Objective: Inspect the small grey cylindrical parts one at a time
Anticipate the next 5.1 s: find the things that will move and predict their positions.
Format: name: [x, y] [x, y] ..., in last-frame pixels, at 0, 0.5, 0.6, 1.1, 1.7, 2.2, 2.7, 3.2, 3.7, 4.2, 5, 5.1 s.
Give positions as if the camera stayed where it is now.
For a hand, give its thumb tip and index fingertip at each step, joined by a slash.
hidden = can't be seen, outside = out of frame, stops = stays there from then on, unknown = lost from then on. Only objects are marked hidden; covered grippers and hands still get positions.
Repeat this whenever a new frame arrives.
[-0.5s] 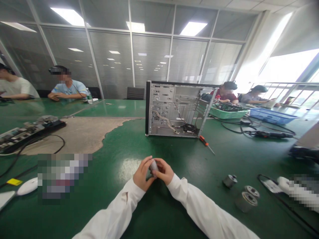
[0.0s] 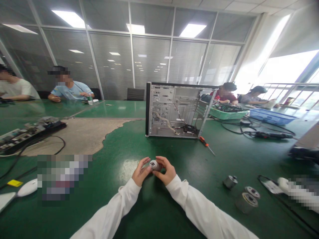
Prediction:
grey metal cylinder: [155, 165] [153, 170] [154, 168] [150, 167] [149, 166] [148, 165] [148, 166] [149, 166] [148, 166] [154, 171] [224, 187] [234, 190]
tiny dark metal insert: hidden hidden hidden hidden [149, 162] [149, 161] [158, 163] [166, 166] stops
left hand: [150, 168]/[148, 159] [151, 170]/[150, 161] [149, 167]/[150, 161] [147, 163]/[148, 164] [150, 172]/[148, 160] [149, 171]/[148, 162] [148, 170]/[148, 161] [144, 173]/[147, 161] [144, 173]/[147, 161] [147, 174]/[149, 161] [151, 177]/[154, 164] [151, 176]/[154, 164]
right hand: [154, 172]/[157, 158] [156, 175]/[155, 160] [157, 176]/[156, 158] [154, 176]/[153, 161] [153, 172]/[150, 158] [150, 163]/[148, 160] [166, 167]/[165, 166] [177, 169]/[170, 164] [177, 168]/[170, 164] [159, 181]/[155, 167] [218, 187]/[212, 178] [200, 186]/[193, 175]

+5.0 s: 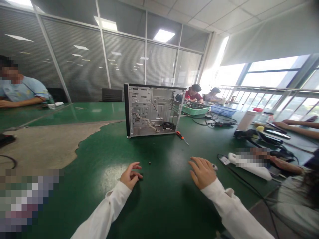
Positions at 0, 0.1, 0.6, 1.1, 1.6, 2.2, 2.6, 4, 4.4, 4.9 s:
grey metal cylinder: [195, 170] [202, 170] stops
grey metal cylinder: [214, 168] [214, 168] [214, 168] [214, 168] [214, 168] [218, 171] [230, 186] [133, 165] [131, 164] [127, 164]
tiny dark metal insert: [150, 163] [150, 163] [177, 163] [205, 164] hidden hidden hidden hidden hidden hidden
left hand: [137, 177]/[138, 164] [136, 176]/[138, 164] [136, 176]/[137, 164] [136, 175]/[137, 164] [136, 175]/[137, 164] [137, 174]/[137, 164] [136, 175]/[138, 163] [133, 171]/[133, 162] [130, 166]/[124, 159] [124, 163]/[123, 162]
right hand: [191, 171]/[187, 164] [179, 173]/[173, 165] [158, 170]/[154, 172] [208, 164]/[207, 164] [214, 170]/[207, 160] [218, 174]/[211, 169] [229, 188]/[221, 182] [144, 169]/[139, 157] [144, 169]/[139, 158] [141, 171]/[137, 159]

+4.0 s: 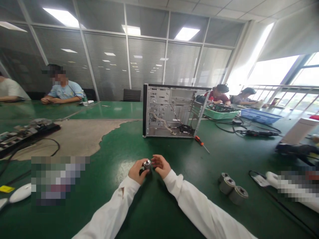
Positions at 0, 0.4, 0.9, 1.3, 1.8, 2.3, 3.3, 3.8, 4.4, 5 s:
left hand: [147, 170]/[147, 161] [144, 164]/[139, 157] [139, 161]/[138, 159] [145, 164]/[146, 164] [142, 162]/[151, 168] [141, 160]/[148, 165] [150, 172]/[141, 156] [148, 173]/[149, 164] [146, 175]/[148, 162] [147, 176]/[146, 158]
right hand: [157, 170]/[154, 157] [157, 170]/[153, 158] [154, 171]/[152, 159] [151, 174]/[150, 160] [154, 169]/[154, 156] [155, 165]/[154, 157] [154, 166]/[152, 160] [149, 175]/[150, 160] [149, 176]/[150, 158] [151, 166]/[149, 160]

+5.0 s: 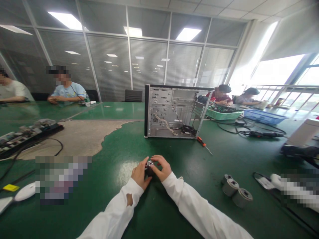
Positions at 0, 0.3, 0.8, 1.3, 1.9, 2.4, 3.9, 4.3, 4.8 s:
grey metal cylinder: [150, 169] [150, 168] [150, 168] [151, 167] [151, 167] [151, 167] [218, 214] [277, 223] [277, 226]
tiny dark metal insert: [150, 163] [150, 162] [158, 165] [165, 169] [165, 169] [165, 169] [165, 169] [165, 169] [195, 177]
left hand: [149, 177]/[148, 158] [149, 176]/[147, 158] [148, 176]/[147, 158] [148, 176]/[147, 159] [148, 176]/[148, 160] [148, 176]/[148, 160] [152, 178]/[158, 173] stops
right hand: [153, 167]/[151, 161] [153, 163]/[151, 161] [164, 169]/[163, 168] [175, 155]/[173, 155] [172, 157]/[171, 156] [172, 158]/[170, 157] [218, 221]/[219, 199] [274, 225]/[295, 216] [171, 180]/[163, 169]

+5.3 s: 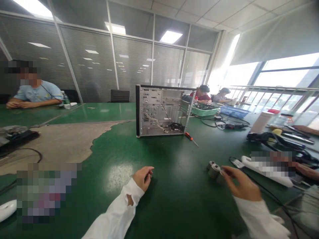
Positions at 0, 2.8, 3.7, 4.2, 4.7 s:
grey metal cylinder: hidden [245, 199] [182, 183] [149, 175] [152, 178]
left hand: [148, 175]/[154, 169] [148, 176]/[154, 170] [142, 200]/[143, 188] unknown
right hand: [223, 175]/[221, 167] [237, 200]/[246, 189] [148, 178]/[148, 161] [150, 183]/[150, 165] [151, 180]/[151, 162]

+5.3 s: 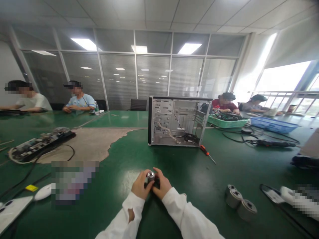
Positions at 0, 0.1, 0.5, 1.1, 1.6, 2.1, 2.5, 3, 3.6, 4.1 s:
grey metal cylinder: [151, 177] [151, 177] [149, 175] [151, 180] [154, 181] [155, 179] [151, 175] [149, 176] [154, 180] [158, 182]
left hand: [152, 181]/[151, 172] [152, 180]/[151, 172] [149, 175]/[146, 168] [148, 175]/[145, 174] [152, 176]/[153, 178] [151, 176]/[156, 179] [147, 172]/[155, 176] [145, 172]/[153, 171] [159, 188]/[151, 169] [157, 188]/[159, 176]
right hand: [155, 187]/[153, 169] [155, 187]/[153, 169] [153, 189]/[153, 168] [154, 193]/[154, 173] [155, 189]/[154, 177] [155, 187]/[156, 173] [156, 187]/[156, 173] [158, 184]/[158, 172] [159, 180]/[158, 174] [159, 178]/[158, 175]

